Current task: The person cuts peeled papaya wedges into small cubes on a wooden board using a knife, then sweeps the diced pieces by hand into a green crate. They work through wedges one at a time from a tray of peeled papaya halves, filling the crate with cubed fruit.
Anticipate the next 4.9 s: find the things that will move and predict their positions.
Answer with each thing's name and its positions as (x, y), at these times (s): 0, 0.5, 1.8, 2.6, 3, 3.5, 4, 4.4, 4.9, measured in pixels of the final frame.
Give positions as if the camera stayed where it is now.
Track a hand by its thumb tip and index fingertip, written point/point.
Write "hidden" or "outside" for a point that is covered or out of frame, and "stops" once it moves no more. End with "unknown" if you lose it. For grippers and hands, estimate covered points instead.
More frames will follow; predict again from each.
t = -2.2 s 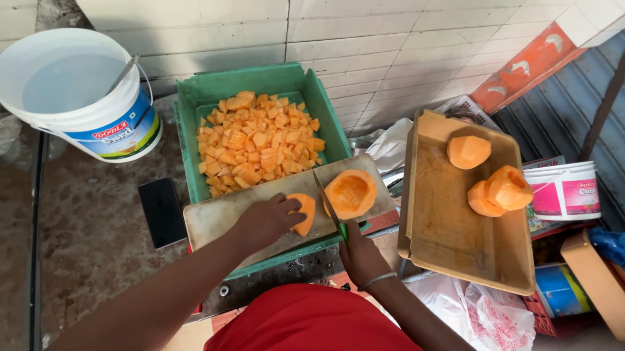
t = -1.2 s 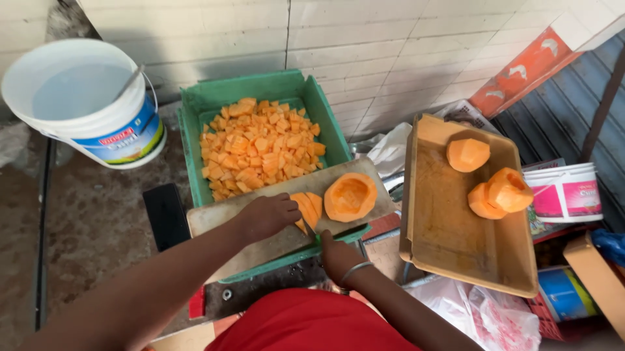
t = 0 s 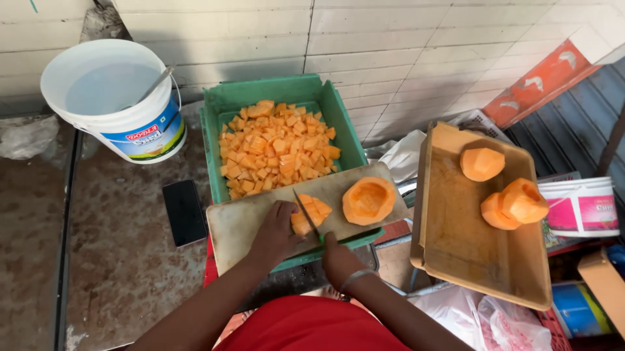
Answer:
green-handled knife: (311, 221) (393, 229) (357, 222) (345, 218) (337, 227) (339, 234) (331, 215) (329, 236) (371, 229)
peeled papaya wedge: (310, 214) (320, 160) hidden hidden hidden hidden hidden hidden hidden
left hand: (305, 241)/(296, 211) (320, 181)/(327, 165) (306, 215)/(313, 200) (303, 223)/(330, 216) (312, 220)/(327, 222) (317, 223)/(326, 222) (311, 223)/(317, 223) (309, 222)/(311, 220) (325, 242)/(335, 216)
right hand: (328, 254)/(328, 245) (390, 257)/(401, 253) (361, 253)/(366, 235) (356, 242)/(362, 236) (349, 253)/(354, 243) (352, 253)/(354, 246) (346, 247)/(352, 243) (339, 263)/(344, 251) (374, 264)/(378, 253)

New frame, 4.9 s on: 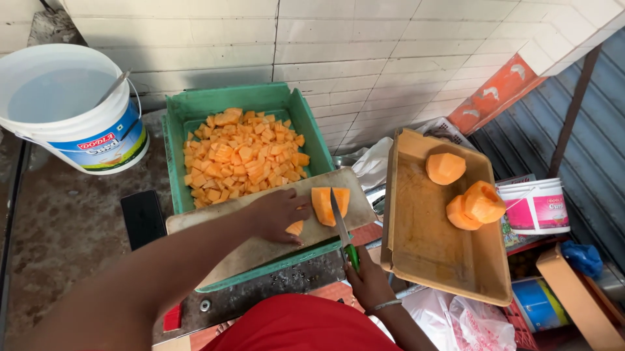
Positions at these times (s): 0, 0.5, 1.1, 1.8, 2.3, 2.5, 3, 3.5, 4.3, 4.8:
green-handled knife: (343, 230) (303, 213) (326, 224) (378, 230) (337, 228) (325, 211) (323, 213) (316, 218) (316, 223) (356, 227)
hollowed peeled papaya piece: (330, 205) (330, 205) (330, 205) (327, 209) (303, 215) (307, 216) (307, 216) (308, 215) (310, 213) (301, 223)
left hand: (297, 245)/(307, 218) (282, 205)/(271, 193) (295, 234)/(295, 206) (323, 208)/(341, 189) (285, 236)/(303, 210) (288, 227)/(314, 210) (288, 228)/(306, 217) (291, 222)/(302, 221) (288, 230)/(297, 220) (304, 245)/(312, 216)
right hand: (346, 264)/(351, 253) (312, 246)/(321, 238) (324, 248)/(331, 234) (369, 258)/(375, 254) (345, 256)/(350, 249) (335, 237)/(343, 231) (337, 241)/(343, 234) (330, 248)/(335, 241) (324, 250)/(331, 240) (355, 257)/(360, 248)

